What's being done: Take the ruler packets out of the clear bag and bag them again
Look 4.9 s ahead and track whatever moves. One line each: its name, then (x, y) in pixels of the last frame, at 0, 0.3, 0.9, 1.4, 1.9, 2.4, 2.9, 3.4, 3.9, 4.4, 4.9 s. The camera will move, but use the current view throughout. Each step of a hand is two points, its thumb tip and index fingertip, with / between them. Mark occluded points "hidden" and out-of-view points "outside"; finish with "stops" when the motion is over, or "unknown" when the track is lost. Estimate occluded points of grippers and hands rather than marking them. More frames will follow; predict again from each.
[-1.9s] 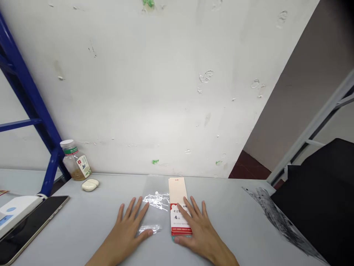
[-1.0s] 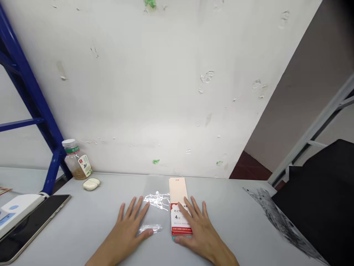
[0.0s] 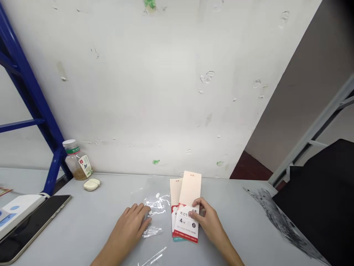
red and cream ruler packet card: (189, 206) (187, 207) (177, 223) (171, 228) (162, 229) (167, 220) (163, 223) (164, 227) (161, 231) (130, 208) (133, 196)
clear plastic bag: (155, 217) (156, 224) (156, 227) (153, 228) (149, 228) (159, 219) (160, 221) (163, 226) (161, 231) (130, 210) (133, 197)
left hand: (149, 216)/(151, 216) (150, 218)/(153, 221) (156, 218)/(159, 220) (157, 223)/(160, 225) (156, 222)/(159, 222) (155, 210)/(156, 202) (157, 214)/(157, 202) (158, 217)/(159, 204) (161, 221)/(160, 208) (129, 198)/(129, 194) (143, 215)/(145, 200)
right hand: (191, 212)/(194, 208) (190, 205)/(198, 190) (182, 216)/(181, 208) (177, 223)/(176, 208) (170, 229)/(170, 210) (176, 220)/(176, 204) (173, 220)/(173, 212) (172, 224)/(170, 208) (171, 224)/(173, 215) (180, 212)/(179, 211) (187, 221)/(187, 207)

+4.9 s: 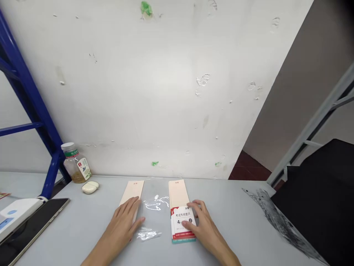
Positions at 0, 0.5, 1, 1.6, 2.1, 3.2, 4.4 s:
red and cream ruler packet card: (131, 198) (125, 211) stops
red and cream ruler packet card: (180, 207) (183, 208) (183, 210) (179, 218) (179, 221) (175, 224) (158, 230)
clear plastic bag: (131, 199) (125, 212) stops
clear plastic bag: (154, 208) (157, 213) (154, 219) (154, 223) (156, 224) (154, 228) (159, 227)
left hand: (142, 217)/(143, 203) (155, 227)/(161, 214) (153, 216)/(156, 223) (152, 219)/(157, 220) (152, 218)/(155, 222) (158, 218)/(161, 222) (158, 221)/(162, 226)
right hand: (186, 223)/(186, 209) (186, 233)/(187, 211) (187, 212)/(192, 194) (185, 212)/(185, 202) (184, 214)/(184, 206) (182, 217)/(181, 205) (165, 233)/(165, 218)

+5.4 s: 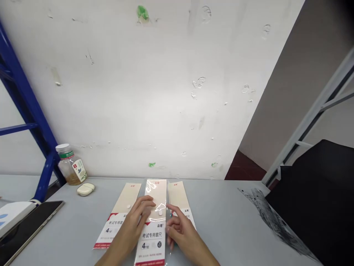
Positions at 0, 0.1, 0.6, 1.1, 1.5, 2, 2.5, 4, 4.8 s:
red and cream ruler packet card: (154, 221) (149, 217) (125, 211) (123, 209) (126, 206) (120, 210) stops
red and cream ruler packet card: (180, 205) (180, 205) (180, 205) (180, 205) (181, 209) (183, 211) (182, 209) (172, 224) (161, 226)
clear plastic bag: (154, 221) (149, 219) (125, 213) (123, 210) (126, 208) (120, 212) stops
clear plastic bag: hidden hidden (150, 208) (150, 208) (150, 208) (152, 212) (149, 218) (149, 226) (148, 227)
left hand: (149, 209)/(155, 208) (144, 205)/(151, 205) (113, 213)/(129, 205) (128, 207)/(126, 206) (133, 212)/(134, 200) (149, 220)/(155, 212) (152, 222)/(158, 213) (152, 215)/(154, 221) (149, 220)/(154, 222)
right hand: (164, 227)/(164, 208) (164, 227)/(163, 210) (167, 224)/(164, 216) (188, 205)/(184, 200) (187, 226)/(186, 212) (191, 221)/(191, 215) (187, 212)/(186, 203) (181, 223)/(177, 203) (167, 227)/(169, 206)

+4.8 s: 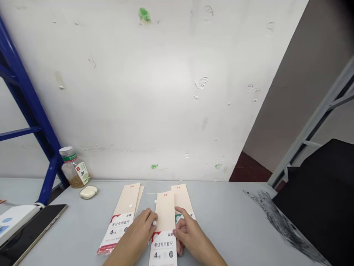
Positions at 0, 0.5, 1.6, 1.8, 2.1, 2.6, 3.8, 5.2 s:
red and cream ruler packet card: (165, 231) (158, 232) (163, 220) (162, 220) (160, 224) (132, 206) (123, 210) (123, 210)
teal and cream ruler packet card: (183, 203) (183, 203) (183, 203) (183, 203) (183, 203) (183, 203) (184, 213) (173, 230)
clear plastic bag: (152, 231) (156, 231) (159, 221) (160, 221) (160, 225) (134, 208) (123, 212) (123, 212)
clear plastic bag: hidden hidden hidden hidden hidden (156, 212) (155, 212) (152, 235)
left hand: (153, 223)/(158, 226) (153, 223)/(157, 227) (156, 215)/(153, 204) (157, 217)/(155, 205) (160, 222)/(157, 210) (130, 208)/(130, 203) (155, 231)/(158, 217) (159, 222)/(159, 233)
right hand: (172, 231)/(173, 209) (163, 235)/(168, 209) (172, 223)/(175, 202) (171, 222)/(174, 202) (170, 228)/(171, 205) (170, 229)/(171, 207) (189, 236)/(191, 216) (180, 227)/(178, 215)

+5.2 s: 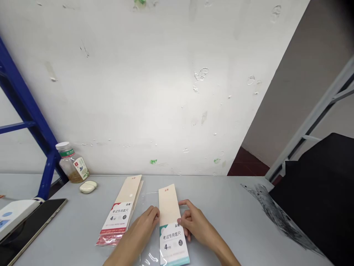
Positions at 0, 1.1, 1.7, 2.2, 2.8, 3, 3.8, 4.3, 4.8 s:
teal and cream ruler packet card: (171, 222) (156, 230) (156, 228) (156, 231) (160, 215) (159, 215) (124, 207) (155, 208) (157, 208)
clear plastic bag: (151, 228) (157, 228) (157, 226) (158, 228) (160, 217) (159, 216) (125, 209) (155, 209) (158, 210)
left hand: (158, 215)/(158, 225) (160, 219)/(162, 227) (159, 215)/(162, 222) (158, 219)/(162, 226) (152, 207)/(153, 201) (151, 206)/(151, 201) (122, 199)/(120, 199) (148, 211)/(148, 203) (153, 221)/(154, 206)
right hand: (178, 220)/(177, 208) (165, 227)/(164, 218) (162, 230)/(163, 213) (162, 226)/(160, 215) (167, 216)/(169, 198) (166, 219)/(168, 199) (167, 220)/(165, 212) (172, 214)/(168, 208) (170, 217)/(163, 213)

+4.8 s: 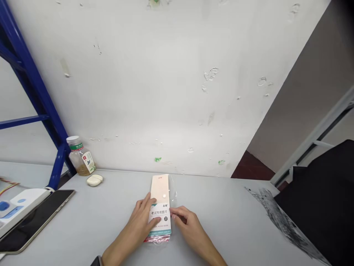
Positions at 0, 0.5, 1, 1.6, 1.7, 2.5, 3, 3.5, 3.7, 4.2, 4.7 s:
teal and cream ruler packet card: (160, 205) (158, 206) (159, 205) (166, 201) stops
left hand: (156, 216)/(157, 203) (153, 213)/(151, 196) (154, 214)/(152, 197) (159, 218)/(163, 204) (159, 217)/(163, 203) (160, 213)/(161, 194) (153, 209)/(157, 187) (155, 207)/(159, 187) (154, 208)/(159, 187) (151, 208)/(154, 186) (151, 207)/(154, 186)
right hand: (173, 214)/(166, 210) (173, 213)/(166, 210) (177, 211)/(176, 198) (179, 209)/(177, 196) (178, 210)/(177, 196) (179, 205)/(180, 191) (182, 208)/(181, 187) (182, 211)/(179, 191) (181, 213)/(179, 191) (183, 210)/(181, 190) (182, 209)/(181, 190)

